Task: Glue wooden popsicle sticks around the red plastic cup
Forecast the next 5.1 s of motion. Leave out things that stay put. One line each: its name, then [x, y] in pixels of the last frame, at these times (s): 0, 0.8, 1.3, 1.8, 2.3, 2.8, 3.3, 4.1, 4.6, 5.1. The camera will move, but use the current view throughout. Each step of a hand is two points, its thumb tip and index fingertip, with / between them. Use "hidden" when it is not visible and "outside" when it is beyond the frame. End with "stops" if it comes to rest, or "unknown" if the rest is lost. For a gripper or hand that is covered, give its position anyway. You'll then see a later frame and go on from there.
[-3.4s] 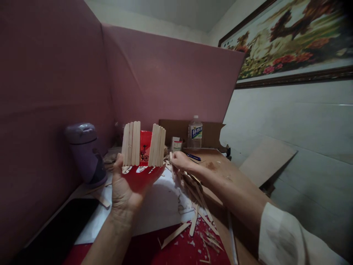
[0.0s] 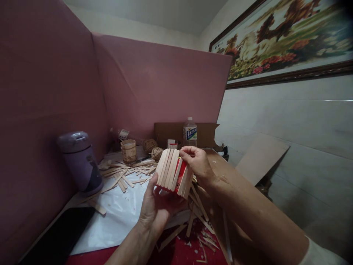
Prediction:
red plastic cup covered with popsicle sticks: [174, 172] [172, 170] [170, 170] [169, 168] [168, 167] [172, 168] [179, 172] [182, 169] [184, 172] [184, 174]
wooden popsicle stick: [176, 174] [175, 172] [174, 172] [174, 171] [174, 171] [177, 171] [183, 179] [185, 172] stops
left hand: [159, 174]/[168, 177] [158, 173]/[167, 175] [158, 174]/[166, 174] [158, 174]/[164, 169] [158, 173]/[163, 169] [159, 173]/[162, 166] [165, 174]/[168, 164] [161, 170]/[169, 171] [178, 181]/[173, 194] [175, 181]/[171, 197]
right hand: [179, 151]/[180, 153] [176, 178]/[178, 156] [172, 187]/[175, 159] [173, 187]/[176, 159] [174, 186]/[176, 159] [184, 164]/[189, 145] [186, 166]/[186, 151] [188, 163]/[188, 150] [187, 164]/[188, 155] [186, 166]/[187, 158]

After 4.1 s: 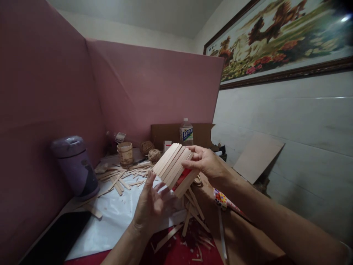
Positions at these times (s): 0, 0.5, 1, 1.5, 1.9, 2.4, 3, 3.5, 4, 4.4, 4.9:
red plastic cup covered with popsicle sticks: [176, 169] [178, 173] [178, 174] [179, 173] [179, 172] [178, 170] [178, 170] [179, 170] [178, 171] [178, 171] [164, 178]
wooden popsicle stick: [179, 172] [180, 172] [180, 173] [180, 173] [180, 173] [179, 172] [179, 172] [179, 172] [179, 171] [178, 171] [162, 184]
left hand: [155, 172]/[164, 172] [172, 181]/[168, 195] [169, 182]/[166, 198] [169, 182]/[167, 197] [169, 182]/[167, 196] [170, 182]/[168, 196] [169, 182]/[168, 197] [169, 182]/[168, 196] [169, 182]/[168, 196] [168, 182]/[167, 196] [115, 168]/[120, 172]
right hand: [181, 163]/[182, 150] [181, 165]/[182, 156] [180, 167]/[181, 159] [181, 166]/[183, 157] [182, 165]/[183, 157] [182, 165]/[183, 156] [181, 165]/[183, 156] [181, 165]/[183, 156] [180, 167]/[181, 156] [180, 166]/[180, 155] [165, 178]/[162, 161]

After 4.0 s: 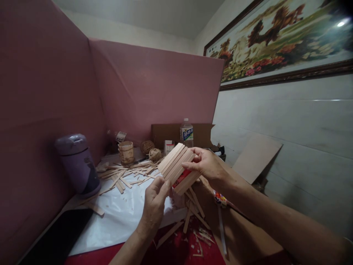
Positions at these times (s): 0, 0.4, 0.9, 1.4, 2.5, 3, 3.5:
red plastic cup covered with popsicle sticks: [179, 169] [179, 170] [165, 177] [151, 181] stops
wooden popsicle stick: [180, 169] [180, 169] [164, 181] hidden hidden hidden hidden
left hand: [171, 180]/[169, 193] [170, 179]/[169, 193] [118, 166]/[122, 170] [112, 164]/[114, 166] [172, 189]/[158, 196] [157, 174]/[157, 168] [125, 173]/[120, 172]
right hand: [182, 165]/[183, 155] [182, 164]/[182, 153] [166, 176]/[164, 159] [154, 192]/[149, 174] [193, 216]/[190, 220] [196, 221]/[193, 227] [186, 252]/[180, 262]

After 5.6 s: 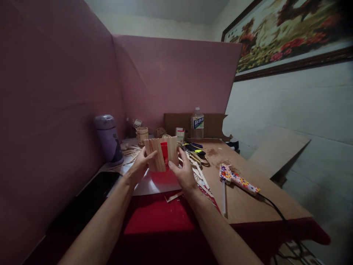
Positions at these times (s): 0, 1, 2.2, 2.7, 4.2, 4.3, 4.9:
red plastic cup covered with popsicle sticks: [162, 154] [158, 162] stops
wooden popsicle stick: hidden hidden [187, 157] [186, 165] [158, 174] stops

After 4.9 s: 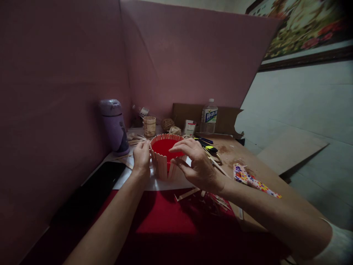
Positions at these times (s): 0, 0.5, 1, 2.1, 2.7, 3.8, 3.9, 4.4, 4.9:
red plastic cup covered with popsicle sticks: [166, 156] [166, 156] [166, 156] [176, 157] [184, 142] [170, 140] [158, 134] [155, 133] [161, 134]
wooden popsicle stick: [171, 171] [171, 171] [171, 171] [176, 163] [188, 143] [173, 124] [190, 125] [177, 164] hidden
left hand: [153, 141]/[153, 143] [152, 141]/[153, 143] [153, 141]/[153, 144] [149, 132]/[167, 142] [166, 141]/[174, 139] [157, 140]/[159, 135] [147, 138]/[150, 134] [143, 136]/[145, 132] [149, 136]/[153, 133]
right hand: [173, 159]/[170, 156] [176, 159]/[174, 162] [176, 160]/[174, 163] [175, 146]/[175, 144] [190, 125]/[191, 123] [187, 108]/[189, 111] [195, 116]/[197, 116] [178, 152]/[180, 152] [255, 184]/[246, 169]

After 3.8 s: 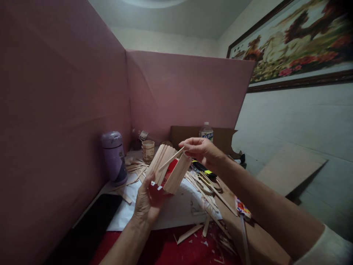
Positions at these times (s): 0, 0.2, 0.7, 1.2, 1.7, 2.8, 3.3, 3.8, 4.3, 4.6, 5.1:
red plastic cup covered with popsicle sticks: [169, 169] [158, 164] [155, 164] [161, 164] [169, 169] [176, 171] stops
wooden popsicle stick: [172, 159] [187, 156] [177, 193] hidden hidden hidden hidden hidden hidden hidden hidden
floral-patterned hot glue gun: [243, 209] [243, 209] [243, 209] [243, 209] [260, 188] [197, 190] [195, 190] [196, 189] [196, 189] stops
left hand: [156, 172]/[159, 164] [146, 169]/[149, 164] [143, 168]/[145, 163] [149, 168]/[152, 163] [154, 171]/[156, 167] [163, 173]/[166, 171] stops
right hand: [183, 145]/[186, 145] [192, 148]/[194, 147] [178, 179]/[179, 179] [260, 218]/[249, 199] [260, 200]/[263, 208] [192, 206]/[203, 216] [198, 199]/[189, 209] [195, 203]/[189, 209] [199, 203]/[197, 216] [200, 198]/[189, 207] [196, 198]/[185, 202]

